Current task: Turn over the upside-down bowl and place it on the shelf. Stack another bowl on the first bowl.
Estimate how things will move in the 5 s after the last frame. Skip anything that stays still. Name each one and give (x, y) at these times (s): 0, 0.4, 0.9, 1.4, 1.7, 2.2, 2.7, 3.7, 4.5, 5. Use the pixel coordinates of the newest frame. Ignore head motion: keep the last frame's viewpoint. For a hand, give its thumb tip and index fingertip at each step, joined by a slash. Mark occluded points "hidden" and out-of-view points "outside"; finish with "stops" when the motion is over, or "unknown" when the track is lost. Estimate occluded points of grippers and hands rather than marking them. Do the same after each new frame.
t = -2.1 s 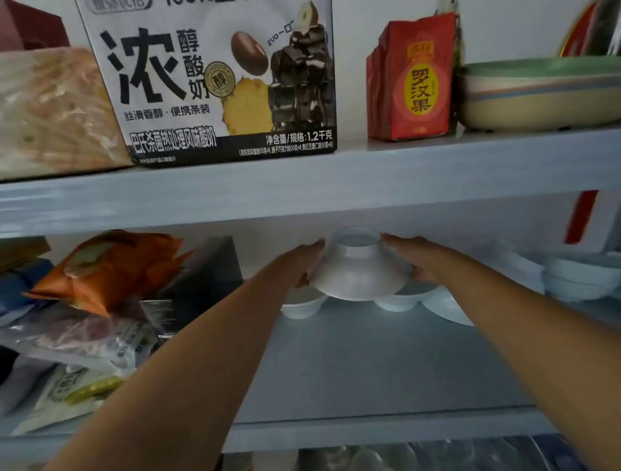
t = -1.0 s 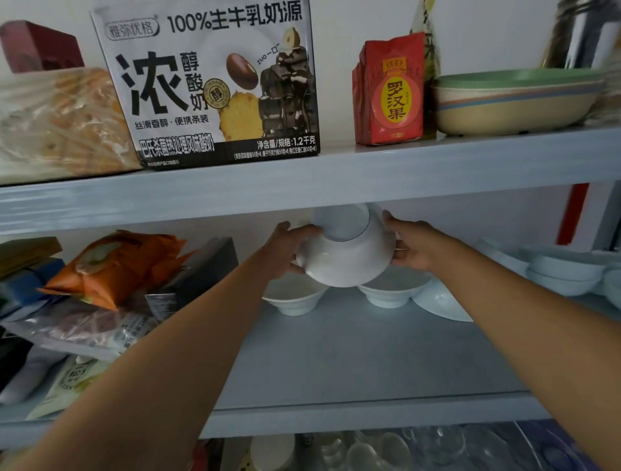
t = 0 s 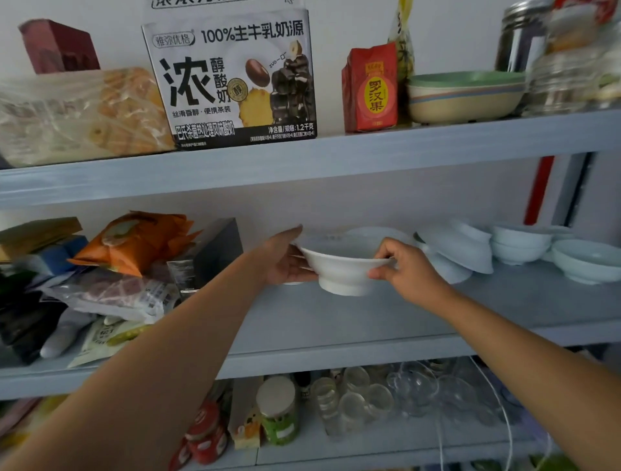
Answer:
large white flared bowl: (344, 264) (350, 280) (353, 284) (350, 289) (349, 291) (346, 298) stops
large white lettered bowl: (292, 258) (292, 258) (292, 258) (292, 258) (292, 258) (292, 258) (289, 252) (285, 223) (344, 252) (352, 278)
left hand: (309, 234)/(314, 253) (318, 292)/(321, 279) (318, 299)/(319, 280) (314, 306)/(313, 284) (314, 307)/(314, 289) (292, 273)/(286, 274) (271, 263)/(268, 266) (271, 239)/(269, 234) (296, 251)/(303, 263) (299, 266)/(299, 274)
right hand: (370, 273)/(380, 266) (375, 314)/(373, 307) (411, 281)/(404, 289) (407, 288)/(398, 292) (403, 284)/(396, 293) (390, 237)/(393, 253) (332, 242)/(334, 242) (340, 209)/(336, 210) (395, 237)/(391, 245) (406, 271)/(404, 277)

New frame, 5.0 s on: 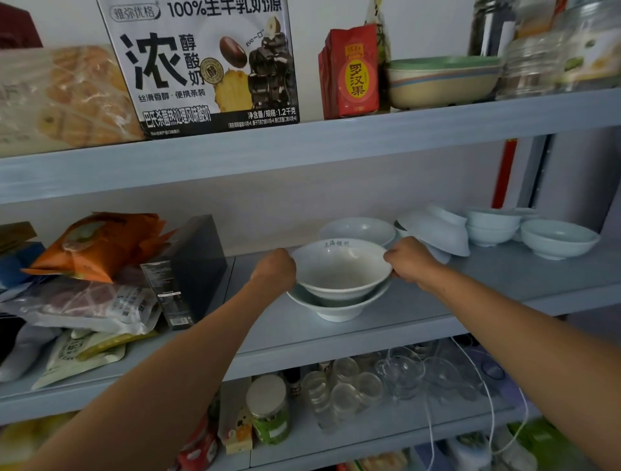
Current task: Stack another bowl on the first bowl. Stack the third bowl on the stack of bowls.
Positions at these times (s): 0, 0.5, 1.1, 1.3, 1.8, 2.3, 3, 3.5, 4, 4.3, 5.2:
large white flared bowl: (339, 308) (339, 308) (337, 308) (326, 309) (285, 301) (280, 299) (275, 296) stops
large white lettered bowl: (340, 269) (339, 271) (336, 272) (325, 273) (287, 268) (282, 267) (280, 274) stops
large pale flared bowl: (358, 231) (358, 231) (358, 231) (358, 231) (358, 231) (358, 231) (358, 231) (363, 229) (360, 216) (357, 199) (289, 216)
left hand: (285, 261)/(285, 269) (280, 270)/(281, 273) (291, 260)/(298, 277) (280, 261)/(291, 275) unknown
right hand: (392, 258)/(391, 265) (386, 259)/(396, 268) (380, 247)/(385, 276) (370, 250)/(374, 277) (323, 257)/(327, 271) (322, 254)/(322, 270) (387, 237)/(393, 229) (383, 243)/(379, 238) (379, 232)/(373, 231) (385, 207)/(377, 208) (334, 214)/(326, 221)

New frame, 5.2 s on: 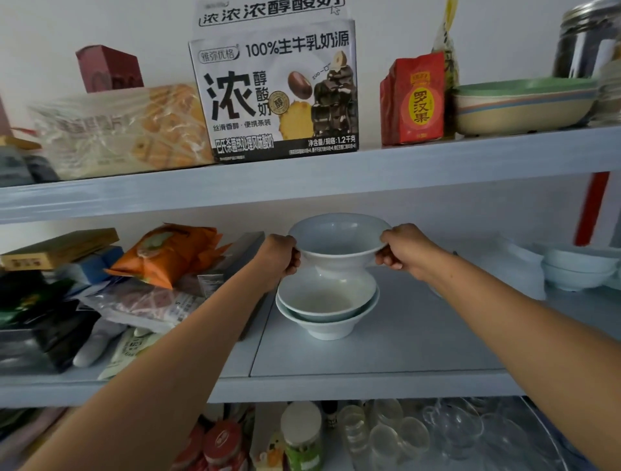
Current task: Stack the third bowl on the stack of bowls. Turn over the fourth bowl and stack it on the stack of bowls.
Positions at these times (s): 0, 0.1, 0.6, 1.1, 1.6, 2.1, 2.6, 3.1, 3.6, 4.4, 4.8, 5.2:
large pale flared bowl: (340, 241) (330, 249) (322, 279) (325, 281) (327, 292) stops
large white footed bowl: (505, 265) (505, 265) (505, 265) (505, 265) (505, 265) (505, 265) (505, 265) (506, 264) (493, 254) (454, 239) (409, 226) (355, 225)
left hand: (290, 247)/(297, 250) (282, 254)/(289, 258) (273, 294)/(280, 295) (278, 293)/(285, 296) (279, 264)/(274, 257) (433, 262)/(437, 256) (497, 289)/(503, 294) (498, 275)/(497, 278) (484, 270)/(483, 268) (452, 288)/(452, 288) (376, 238)/(377, 241) (314, 222)/(319, 240)
right hand: (386, 241)/(378, 248) (378, 248)/(370, 253) (367, 276)/(365, 279) (371, 281)/(374, 282) (371, 264)/(379, 274) (469, 262)/(463, 273) (539, 295)/(537, 296) (535, 288)/(522, 290) (517, 279)/(510, 279) (482, 240)/(480, 237) (434, 228)/(431, 221) (391, 253)/(374, 246)

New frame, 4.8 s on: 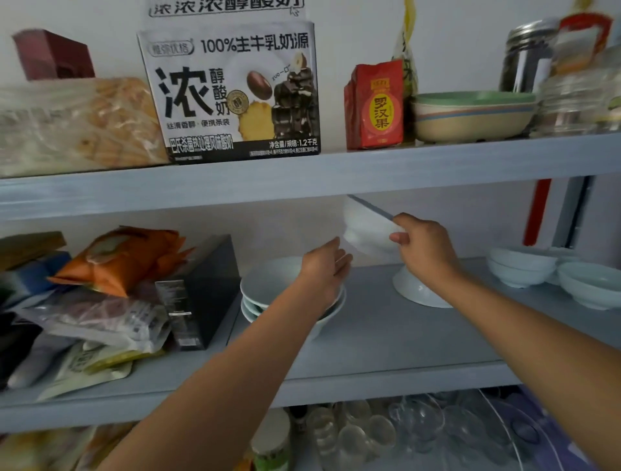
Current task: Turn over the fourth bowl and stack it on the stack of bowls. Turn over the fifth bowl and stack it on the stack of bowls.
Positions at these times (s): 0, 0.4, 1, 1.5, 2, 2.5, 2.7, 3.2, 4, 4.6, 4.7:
large white footed bowl: (374, 229) (321, 228) (284, 263) (287, 274) (291, 276) (290, 283) stops
large white lettered bowl: (417, 289) (417, 289) (417, 289) (417, 289) (417, 289) (417, 289) (417, 289) (417, 289) (434, 283) (435, 269) (435, 260)
left hand: (341, 241)/(342, 244) (279, 225)/(284, 243) (244, 280)/(255, 284) (248, 289)/(255, 294) (257, 279)/(258, 290) (262, 249)/(252, 245) (332, 231)/(322, 226) (427, 265)/(429, 268) (422, 262)/(417, 277) (403, 250)/(400, 261) (399, 244)/(394, 253)
right hand: (396, 231)/(393, 224) (355, 256)/(339, 249) (327, 290)/(301, 282) (326, 303)/(306, 298) (300, 292)/(310, 302) (313, 272)/(316, 282) (367, 238)/(357, 246) (491, 252)/(481, 256) (487, 262)/(486, 278) (458, 252)/(452, 247) (452, 241)/(449, 242)

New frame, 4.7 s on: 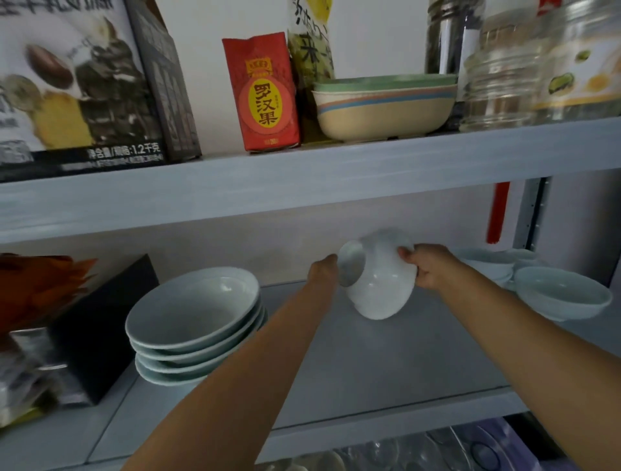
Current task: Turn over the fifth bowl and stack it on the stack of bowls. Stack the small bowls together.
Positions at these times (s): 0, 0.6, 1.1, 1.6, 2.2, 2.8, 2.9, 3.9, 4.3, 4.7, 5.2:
large white lettered bowl: (378, 274) (329, 255) (258, 241) (199, 258) (195, 294) (196, 297) (197, 295) (190, 296) stops
left hand: (336, 258)/(334, 267) (286, 251)/(291, 263) (203, 251)/(219, 251) (133, 278)/(157, 276) (131, 315)/(147, 320) (134, 321)/(138, 332) (132, 314)/(138, 329) (371, 320)/(379, 315) (401, 310)/(407, 305) (421, 277)/(425, 276) (426, 270)/(429, 272)
right hand: (396, 252)/(395, 252) (355, 285)/(347, 275) (281, 265)/(277, 262) (221, 286)/(214, 284) (213, 317)/(206, 316) (179, 330)/(201, 329) (177, 326)/(207, 331) (407, 325)/(404, 308) (457, 315)/(452, 299) (478, 273)/(474, 261) (497, 254)/(496, 242)

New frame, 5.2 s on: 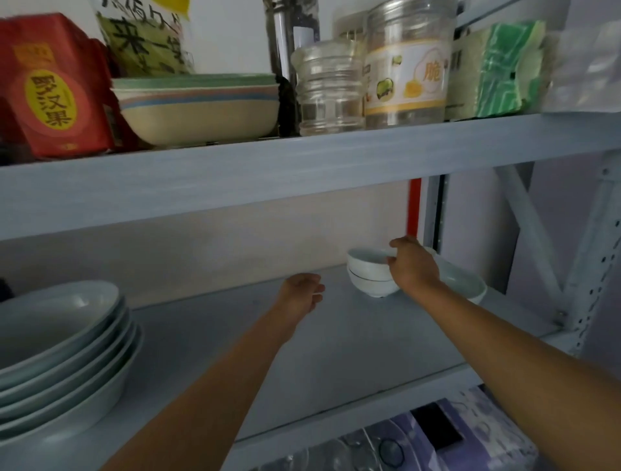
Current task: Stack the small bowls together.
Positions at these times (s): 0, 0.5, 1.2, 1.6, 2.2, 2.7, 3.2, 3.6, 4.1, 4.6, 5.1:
small white bowl: (371, 262) (365, 263) (235, 309) (226, 328) stops
small white lettered bowl: (372, 286) (372, 286) (372, 286) (372, 286) (372, 286) (372, 286) (375, 273) (376, 272) (327, 259) (235, 272) (226, 304)
left hand: (317, 276)/(323, 278) (302, 283)/(309, 285) (216, 328)/(224, 318) (205, 337)/(211, 336) (200, 317)/(205, 325) (265, 278)/(269, 269) (332, 277)/(338, 283) (324, 265)/(330, 266) (283, 251)/(288, 246) (192, 268)/(203, 270) (177, 305)/(187, 309)
right hand: (391, 255)/(391, 242) (379, 268)/(380, 264) (269, 305)/(274, 285) (266, 313)/(259, 323) (268, 319)/(258, 327) (330, 288)/(329, 289) (380, 279)/(387, 275) (376, 278)/(386, 273) (338, 264)/(337, 256) (253, 269)/(251, 272) (251, 286)/(255, 285)

